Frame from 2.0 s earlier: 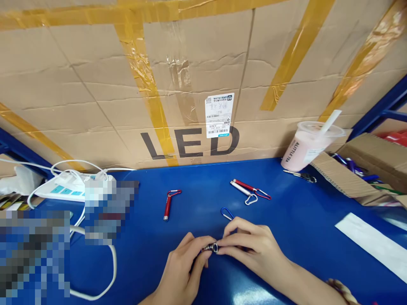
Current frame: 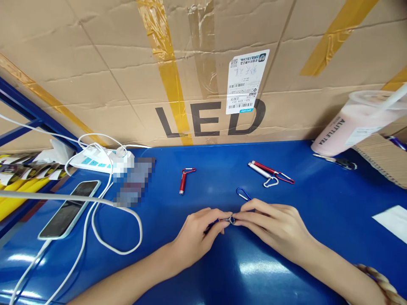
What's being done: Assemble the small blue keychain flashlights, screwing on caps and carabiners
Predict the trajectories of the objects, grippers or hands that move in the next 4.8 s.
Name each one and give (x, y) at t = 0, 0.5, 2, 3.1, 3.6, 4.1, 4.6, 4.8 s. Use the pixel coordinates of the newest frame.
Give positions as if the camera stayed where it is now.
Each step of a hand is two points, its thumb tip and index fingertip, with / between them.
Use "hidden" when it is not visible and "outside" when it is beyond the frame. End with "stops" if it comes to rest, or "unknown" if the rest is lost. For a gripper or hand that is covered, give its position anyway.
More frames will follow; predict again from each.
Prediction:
blue keychain flashlight body: (220, 221) (218, 226) (224, 237) (221, 232) (223, 233) (222, 231) (221, 227) (222, 226)
small silver end cap: (232, 220) (233, 226) (236, 239) (236, 232) (237, 233) (235, 231) (233, 227) (233, 227)
left hand: (225, 222)/(233, 219) (228, 224)/(232, 225) (237, 242)/(232, 237) (237, 238)/(241, 224) (231, 234)/(239, 230) (229, 232)/(236, 232) (226, 228)/(233, 228) (227, 227)/(234, 229)
right hand: (243, 218)/(235, 217) (242, 226)/(236, 223) (236, 238)/(237, 241) (232, 234)/(238, 237) (233, 232)/(239, 237) (233, 228)/(240, 224) (235, 227)/(233, 225) (240, 224)/(233, 225)

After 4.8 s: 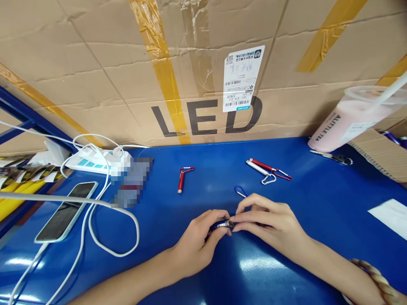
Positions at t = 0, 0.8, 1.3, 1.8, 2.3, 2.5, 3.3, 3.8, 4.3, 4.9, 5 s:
blue keychain flashlight body: (220, 225) (224, 236) (225, 236) (220, 227) (218, 224) (220, 225) (223, 227) (223, 228) (228, 241) stops
small silver end cap: (231, 225) (233, 235) (234, 233) (231, 226) (230, 222) (230, 223) (233, 226) (234, 227) (240, 242) (238, 243) (238, 244)
left hand: (225, 225)/(232, 227) (228, 236)/(231, 239) (227, 233)/(233, 238) (225, 227)/(231, 223) (222, 223)/(228, 220) (224, 226)/(229, 223) (226, 229)/(236, 227) (227, 231)/(230, 231) (230, 244)/(234, 247) (228, 246)/(231, 251) (228, 247)/(229, 252)
right hand: (238, 222)/(231, 223) (230, 229)/(235, 234) (231, 231)/(237, 238) (229, 225)/(234, 226) (235, 221)/(231, 217) (235, 225)/(232, 220) (230, 229)/(235, 226) (230, 227)/(236, 227) (235, 246)/(242, 248) (238, 240)/(241, 252) (236, 241)/(243, 255)

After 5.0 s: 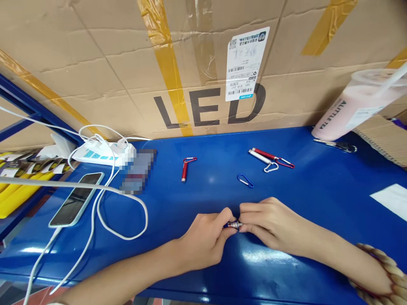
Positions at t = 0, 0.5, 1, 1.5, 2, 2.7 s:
blue keychain flashlight body: (231, 225) (228, 215) (222, 205) (227, 218) (228, 218) (223, 207)
small silver end cap: (240, 225) (236, 213) (231, 202) (236, 218) (233, 216) (232, 207)
left hand: (231, 227)/(232, 232) (230, 215)/(236, 215) (223, 206)/(231, 205) (229, 216)/(228, 226) (223, 214)/(236, 212) (225, 208)/(230, 212)
right hand: (239, 221)/(245, 235) (231, 212)/(246, 234) (237, 207)/(234, 201) (239, 209)/(240, 219) (226, 225)/(236, 223) (238, 204)/(243, 203)

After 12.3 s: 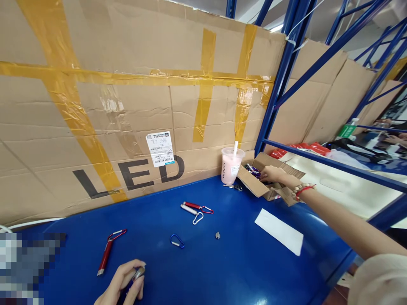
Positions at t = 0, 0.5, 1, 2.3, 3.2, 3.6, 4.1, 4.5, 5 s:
blue keychain flashlight body: hidden (135, 280) (133, 283) (140, 298) (142, 300) outside outside outside outside
small silver end cap: (218, 236) (218, 236) (218, 236) (218, 236) (218, 236) (195, 270) (171, 260) (164, 285) (175, 293)
blue keychain flashlight with cap: hidden (263, 175) (204, 213) (254, 174) (252, 171) stops
right hand: (257, 175)/(260, 175) (256, 176)/(259, 176) (206, 218)/(202, 218) (251, 177)/(252, 174) (217, 225)/(213, 219) (189, 274)/(189, 275) (164, 268)/(161, 270) (151, 287)/(149, 295) (155, 302)/outside

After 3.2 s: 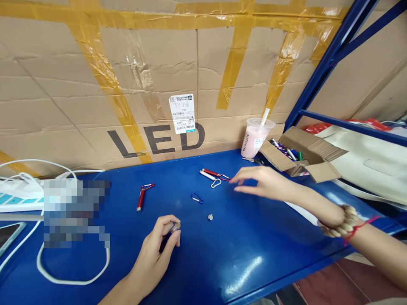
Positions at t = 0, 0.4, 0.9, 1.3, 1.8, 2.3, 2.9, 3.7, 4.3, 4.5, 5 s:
blue keychain flashlight body: (173, 229) (174, 235) (176, 240) (172, 235) (175, 236) (177, 238) (176, 236) (177, 237) (179, 240) (178, 239) (175, 235)
small silver end cap: (211, 218) (210, 221) (186, 209) (177, 223) (185, 232) (186, 235) (183, 234) (182, 233) (183, 237) (183, 238) (184, 232)
left hand: (176, 228)/(178, 223) (177, 233)/(180, 228) (180, 239)/(184, 236) (177, 235)/(181, 232) (177, 237)/(183, 233) (177, 238)/(178, 243) (178, 236)/(185, 232) (179, 237)/(180, 242) (177, 238)/(179, 249) (176, 236)/(180, 244) (178, 233)/(185, 230)
right hand: (237, 187)/(233, 182) (209, 220)/(208, 222) (190, 210)/(187, 211) (180, 220)/(179, 225) (182, 232)/(185, 236) (182, 234)/(188, 235) (178, 237)/(188, 239) (189, 224)/(186, 230) (185, 229)/(185, 239) (179, 235)/(187, 242) (181, 229)/(193, 240)

